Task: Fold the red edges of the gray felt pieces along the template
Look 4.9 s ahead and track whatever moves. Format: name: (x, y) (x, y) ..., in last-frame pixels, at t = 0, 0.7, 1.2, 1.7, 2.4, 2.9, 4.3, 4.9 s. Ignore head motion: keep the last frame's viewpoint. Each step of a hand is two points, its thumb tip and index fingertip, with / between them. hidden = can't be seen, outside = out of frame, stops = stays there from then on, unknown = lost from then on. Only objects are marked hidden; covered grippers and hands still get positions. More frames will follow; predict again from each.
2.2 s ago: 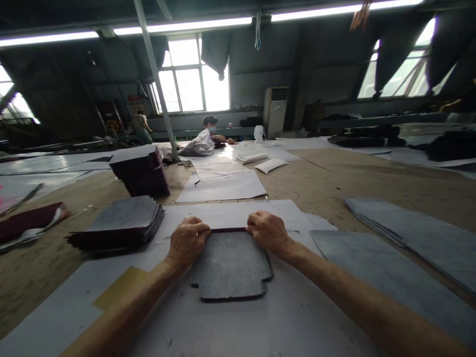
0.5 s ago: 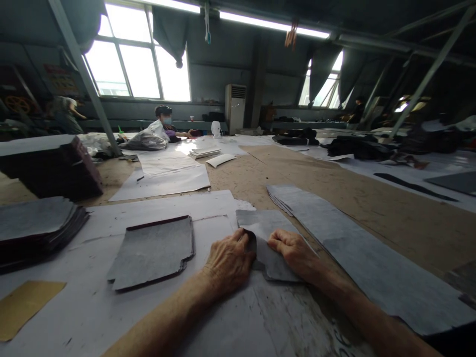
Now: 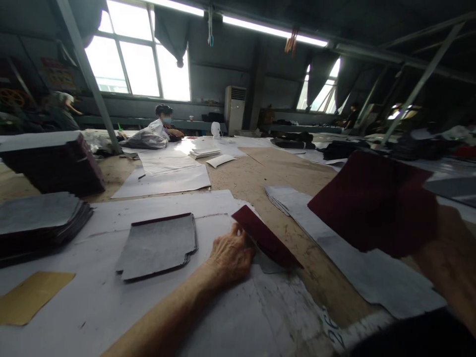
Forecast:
gray felt piece with red edge: (248, 254) (197, 294) (161, 349) (166, 341) (169, 333) (168, 334) (120, 343) (127, 338)
gray felt piece with red edge: (266, 243) (274, 236) stops
left hand: (252, 249)/(250, 235) (196, 228)/(202, 250) (169, 297)/(188, 279) (169, 284)/(188, 281) (165, 292)/(187, 285) (168, 292)/(187, 286) (115, 304)/(140, 295) (104, 355)/(125, 334)

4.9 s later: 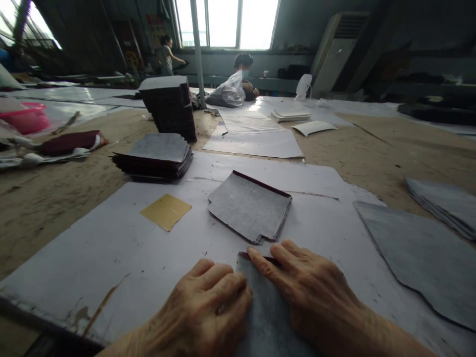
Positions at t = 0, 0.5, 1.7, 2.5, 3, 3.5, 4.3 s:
gray felt piece with red edge: (269, 312) (269, 320) (245, 212) (251, 213) (262, 215) (269, 205) (269, 205)
gray felt piece with red edge: (424, 260) (424, 260) (424, 260) (424, 260) (424, 260) (424, 260) (415, 249)
left hand: (241, 310)/(252, 296) (240, 314)/(250, 302) (249, 169)/(243, 169) (241, 179)/(240, 174) (264, 200)/(266, 182) (279, 193)/(274, 169) (398, 272)/(393, 261)
right hand: (285, 278)/(249, 256) (284, 275)/(240, 258) (274, 186)/(271, 190) (274, 190)/(282, 193) (268, 197)/(271, 179) (383, 249)/(375, 239) (425, 281)/(425, 274)

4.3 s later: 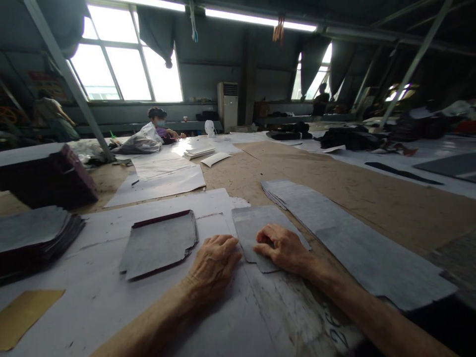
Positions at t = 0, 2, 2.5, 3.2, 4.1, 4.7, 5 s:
gray felt piece with red edge: (264, 227) (269, 237) (189, 339) outside outside outside outside
right hand: (258, 248)/(260, 244) (291, 274)/(290, 283) outside (207, 286)/(198, 290) (227, 290)/(216, 297) (204, 279)/(190, 285) (187, 302)/(175, 308)

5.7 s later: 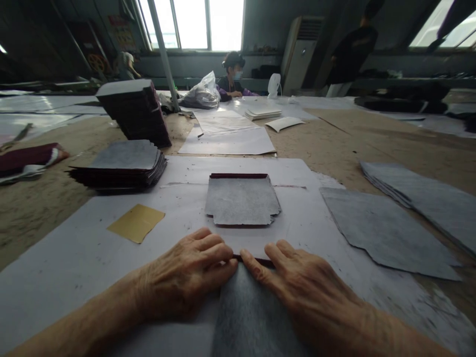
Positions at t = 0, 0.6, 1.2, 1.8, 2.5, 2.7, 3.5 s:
gray felt piece with red edge: (253, 313) (253, 313) (269, 317) (268, 258) (242, 201) stops
left hand: (222, 277)/(244, 271) (206, 301)/(234, 281) (208, 283)/(235, 265) (215, 210)/(204, 229) (215, 175)/(212, 180) (212, 175)/(210, 170) (237, 191)/(232, 174)
right hand: (285, 280)/(246, 257) (286, 273)/(235, 255) (290, 278)/(288, 276) (292, 201)/(292, 214) (263, 172)/(265, 176) (263, 172)/(266, 170) (366, 268)/(362, 241)

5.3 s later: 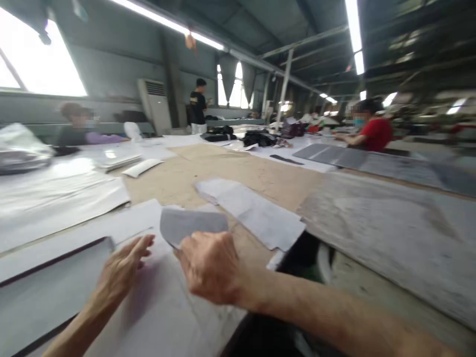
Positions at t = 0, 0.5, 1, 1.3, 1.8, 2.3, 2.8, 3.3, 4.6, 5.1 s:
gray felt piece with red edge: (190, 227) outside outside outside outside outside outside outside outside outside
left hand: (150, 236)/(154, 243) outside/(74, 347) outside/(78, 344) outside/(76, 355) outside outside outside outside outside outside
right hand: (181, 257)/(186, 259) outside (127, 315)/(120, 315) (121, 316)/(112, 329) (127, 324)/(117, 324) (153, 280)/(146, 294) (85, 352)/outside (102, 351)/outside (101, 328)/(70, 340) (87, 352)/outside

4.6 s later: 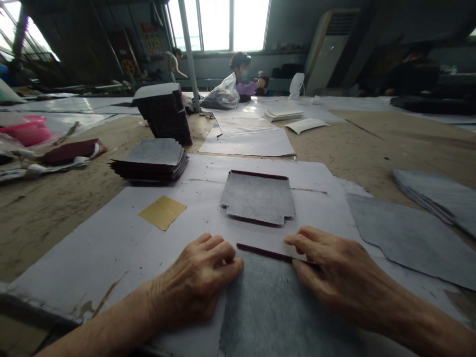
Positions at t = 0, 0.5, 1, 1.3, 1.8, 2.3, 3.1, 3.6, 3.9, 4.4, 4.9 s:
gray felt piece with red edge: (279, 307) (282, 306) (291, 283) (266, 203) (260, 200) stops
gray felt piece with red edge: (416, 239) (416, 239) (416, 239) (416, 239) (416, 239) (416, 239) (421, 245) (317, 293) (269, 299) (249, 307) (267, 322)
left hand: (222, 276)/(246, 268) (245, 260)/(254, 257) unknown
right hand: (301, 259)/(277, 244) (303, 272)/(300, 279) (340, 259)/(345, 277) (297, 176)/(300, 184) (281, 176)/(286, 178) (341, 212)/(343, 211) outside outside (333, 327)/(313, 313) (323, 352)/(301, 339) (354, 335)/(318, 304)

